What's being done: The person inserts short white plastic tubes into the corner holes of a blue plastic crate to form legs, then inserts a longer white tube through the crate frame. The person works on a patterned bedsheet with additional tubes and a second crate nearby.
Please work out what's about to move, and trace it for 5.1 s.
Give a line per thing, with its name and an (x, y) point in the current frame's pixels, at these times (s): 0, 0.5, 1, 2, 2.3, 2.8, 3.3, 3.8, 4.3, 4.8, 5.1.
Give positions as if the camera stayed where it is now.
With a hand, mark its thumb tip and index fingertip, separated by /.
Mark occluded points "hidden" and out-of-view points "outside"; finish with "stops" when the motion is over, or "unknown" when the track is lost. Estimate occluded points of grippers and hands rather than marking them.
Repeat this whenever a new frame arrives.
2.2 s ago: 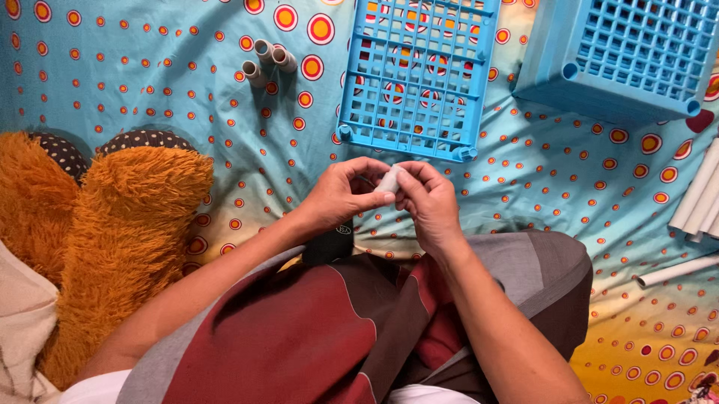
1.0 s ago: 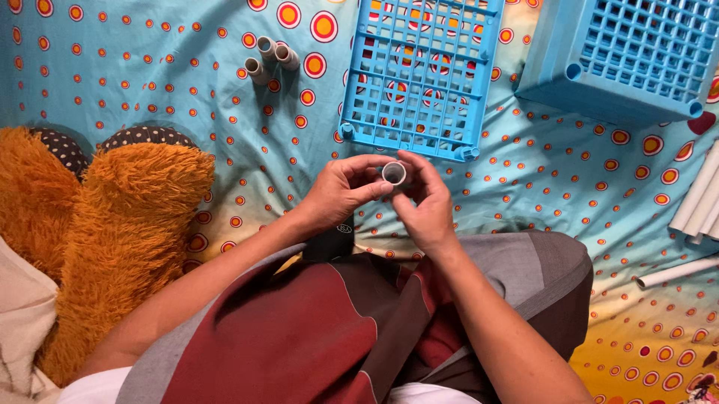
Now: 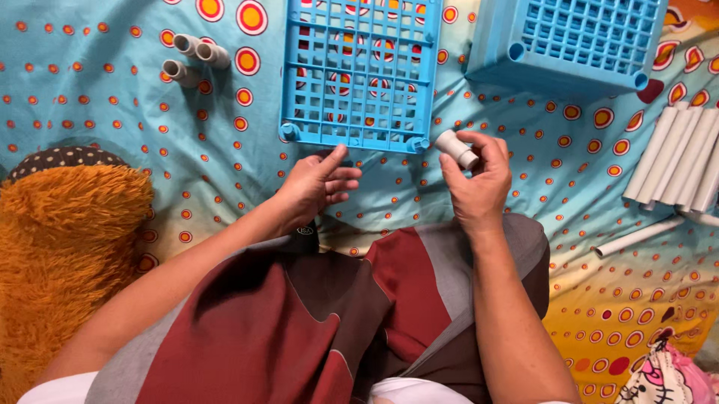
shallow blue plastic crate: (361, 50) (367, 55) (366, 53) (370, 37) (372, 51) stops
short white plastic tube: (457, 149) (424, 145) (421, 147) (405, 142) (396, 148) (346, 170) (359, 164) (376, 175) (430, 171) (454, 163) (451, 161)
left hand: (340, 146)/(345, 162) (337, 142)/(353, 158) (335, 140)/(351, 154) (308, 136)/(292, 106) (333, 165)/(337, 158) (344, 169)/(354, 155) (355, 164)/(365, 149) (371, 171)/(381, 161) (399, 174)/(399, 148) (365, 175)/(387, 147) (365, 186)/(386, 145)
right hand: (443, 157)/(460, 135) (412, 155)/(421, 133) (405, 156)/(422, 142) (394, 152)/(408, 130) (385, 158)/(397, 140) (393, 239)/(395, 208) outside (450, 225)/(464, 201) (431, 186)/(438, 166) (458, 171)/(466, 151) (455, 166)/(467, 148)

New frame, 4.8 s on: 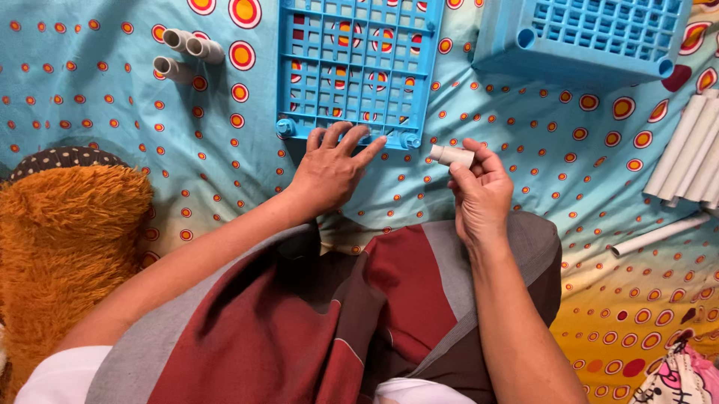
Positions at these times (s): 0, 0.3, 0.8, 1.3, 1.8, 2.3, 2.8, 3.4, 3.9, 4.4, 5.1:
shallow blue plastic crate: (358, 46) (358, 46) (358, 46) (358, 46) (358, 46) (358, 46) (358, 46) (344, 42) (337, 48) (351, 55) (338, 56)
short white plastic tube: (452, 156) (448, 154) (435, 148) (420, 144) (418, 143) (418, 146) (421, 140) (405, 145) (399, 146) (399, 153) (395, 148)
left hand: (360, 170)/(382, 140) (361, 181)/(381, 139) (358, 182)/(379, 137) (357, 179)/(378, 136) (358, 179)/(381, 138) (345, 171)/(369, 135) (370, 173)/(361, 168) (350, 129)/(359, 131) (367, 144)/(340, 96) (370, 156)/(358, 139) (369, 143)/(357, 141)
right hand: (455, 164)/(464, 143) (453, 160)/(466, 140) (433, 155)/(450, 132) (416, 154)/(426, 126) (413, 156)/(423, 126) (414, 159)/(423, 133) (408, 150)/(423, 126) (402, 158)/(405, 127) (405, 159)/(410, 134) (402, 164)/(403, 140) (394, 158)/(400, 137)

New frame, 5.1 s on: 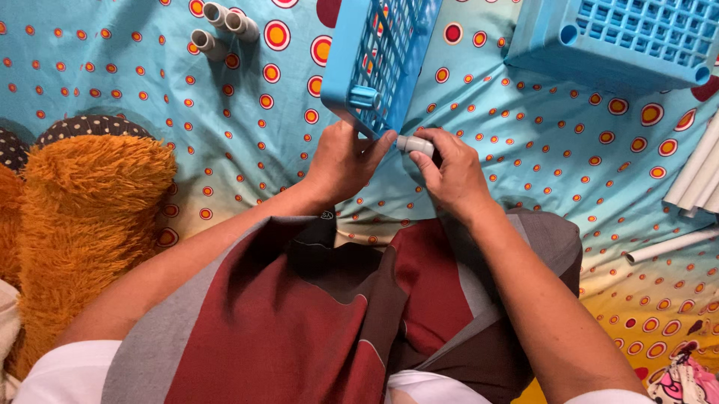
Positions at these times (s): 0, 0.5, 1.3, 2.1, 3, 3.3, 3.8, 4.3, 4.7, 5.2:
shallow blue plastic crate: (382, 43) (383, 42) (390, 39) (376, 32) (369, 26) (365, 25) (365, 27) (377, 32) stops
short white plastic tube: (415, 145) (414, 144) (406, 147) (415, 141) (424, 139) (422, 138) (427, 133) (432, 135) (424, 139) (401, 148)
left hand: (391, 137)/(379, 135) (391, 136)/(376, 128) (397, 141)/(379, 130) (389, 129)/(379, 114) (384, 128)/(385, 121) (379, 124)/(381, 116) (371, 125)/(377, 118) (383, 129)/(397, 135) (383, 121)/(381, 122) (371, 131)/(370, 114)
right hand: (413, 155)/(420, 134) (412, 143)/(413, 145) (403, 147)/(422, 148) (409, 158)/(425, 137) (412, 139)/(423, 151) (417, 147)/(430, 124) (413, 152)/(433, 115) (436, 162)/(423, 125) (427, 153)/(430, 134) (397, 157)/(409, 153)

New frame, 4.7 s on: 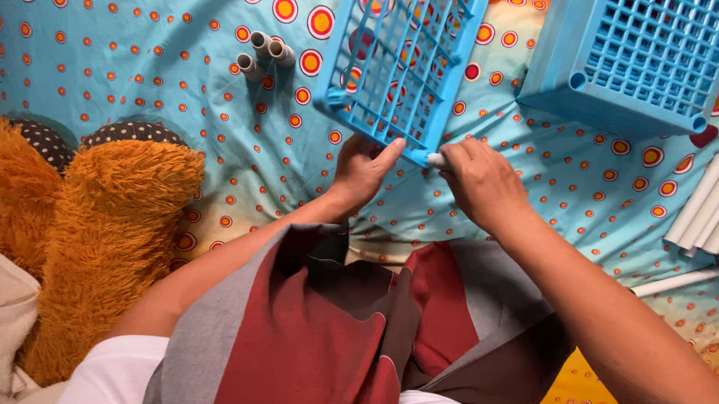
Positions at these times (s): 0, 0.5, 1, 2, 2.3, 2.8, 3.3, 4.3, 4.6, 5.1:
shallow blue plastic crate: (404, 58) (403, 62) (426, 62) (397, 59) (393, 58) (388, 57) (403, 61) (410, 58) (406, 57) (403, 56)
short white plastic tube: (439, 160) (416, 169) (419, 169) (426, 171) (430, 171) (429, 166) (445, 163) (446, 159) (447, 157) hidden
left hand: (401, 142)/(397, 143) (389, 151)/(390, 135) (407, 162)/(403, 140) (390, 152)/(392, 138) (387, 150)/(388, 133) (384, 148)/(389, 134) (396, 151)/(403, 154) (378, 147)/(384, 164) (375, 145)/(384, 160) (372, 143)/(383, 156)
right hand: (441, 173)/(444, 156) (411, 176)/(423, 173) (415, 184)/(430, 172) (413, 174)/(433, 181) (419, 179)/(440, 161) (423, 166)/(441, 169) (438, 167)/(452, 159) (439, 170)/(440, 152) (434, 162)/(450, 149) (455, 174)/(436, 157)

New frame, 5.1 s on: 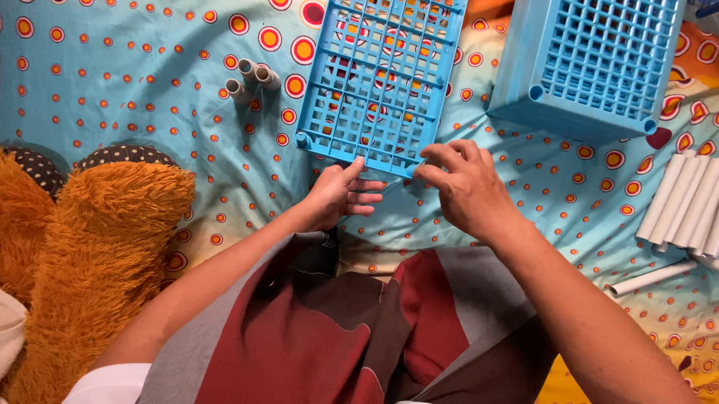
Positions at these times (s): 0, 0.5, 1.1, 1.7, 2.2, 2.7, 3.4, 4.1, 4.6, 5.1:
shallow blue plastic crate: (383, 76) (381, 75) (393, 56) (393, 56) (393, 56) (393, 56) (393, 56) (393, 56) (393, 56) (387, 105)
short white plastic tube: hidden hidden (319, 154) (268, 125) (257, 130) (272, 128) (273, 120) (265, 124) stops
short white plastic tube: (266, 77) (266, 77) (266, 77) (266, 77) (266, 77) (266, 77) (304, 98) (381, 169) (459, 198) (462, 195)
left hand: (359, 158)/(371, 170) (359, 156)/(371, 167) (319, 169)/(316, 146) (277, 142)/(261, 121) (261, 141)/(246, 121) (281, 133)/(264, 108) (282, 134)/(259, 101) (373, 203)/(364, 165) (404, 217)/(405, 185) (386, 187)/(382, 204)
right hand: (439, 186)/(418, 170) (442, 181)/(422, 174) (330, 180)/(328, 148) (358, 362)/(353, 346) (334, 107)/(333, 97) (290, 99)/(284, 70) (320, 110)/(322, 91) (383, 177)/(392, 161) (449, 201)/(456, 183) (459, 200)/(472, 177)

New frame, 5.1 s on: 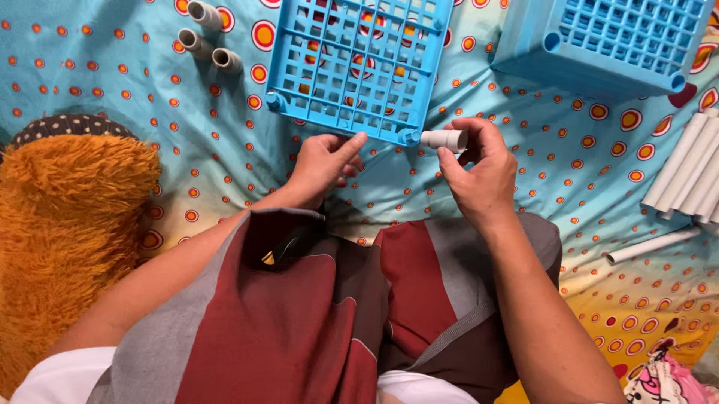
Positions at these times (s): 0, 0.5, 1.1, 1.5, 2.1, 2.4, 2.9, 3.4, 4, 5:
shallow blue plastic crate: (362, 36) (354, 35) (355, 34) (352, 33) (349, 44) (349, 44) (349, 44) (349, 44) (349, 44) (373, 44)
short white plastic tube: (444, 139) (423, 133) (420, 135) (428, 125) (436, 138) (420, 143) (407, 144) (407, 144) (414, 139) (418, 150)
left hand: (364, 136)/(360, 157) (349, 119)/(356, 128) (349, 120)/(357, 126) (350, 120)/(361, 132) (360, 148)/(377, 128) (363, 146)/(383, 128) (364, 145)/(385, 128) (365, 146)/(385, 129) (367, 163)/(372, 153) (378, 137)/(376, 114)
right hand: (441, 147)/(456, 121) (420, 145)/(423, 111) (411, 146)/(418, 122) (410, 134)/(423, 110) (433, 145)/(439, 125) (419, 152)/(418, 132) (405, 154)/(407, 131) (408, 158)/(410, 131) (408, 143)/(421, 128) (411, 147)/(425, 148)

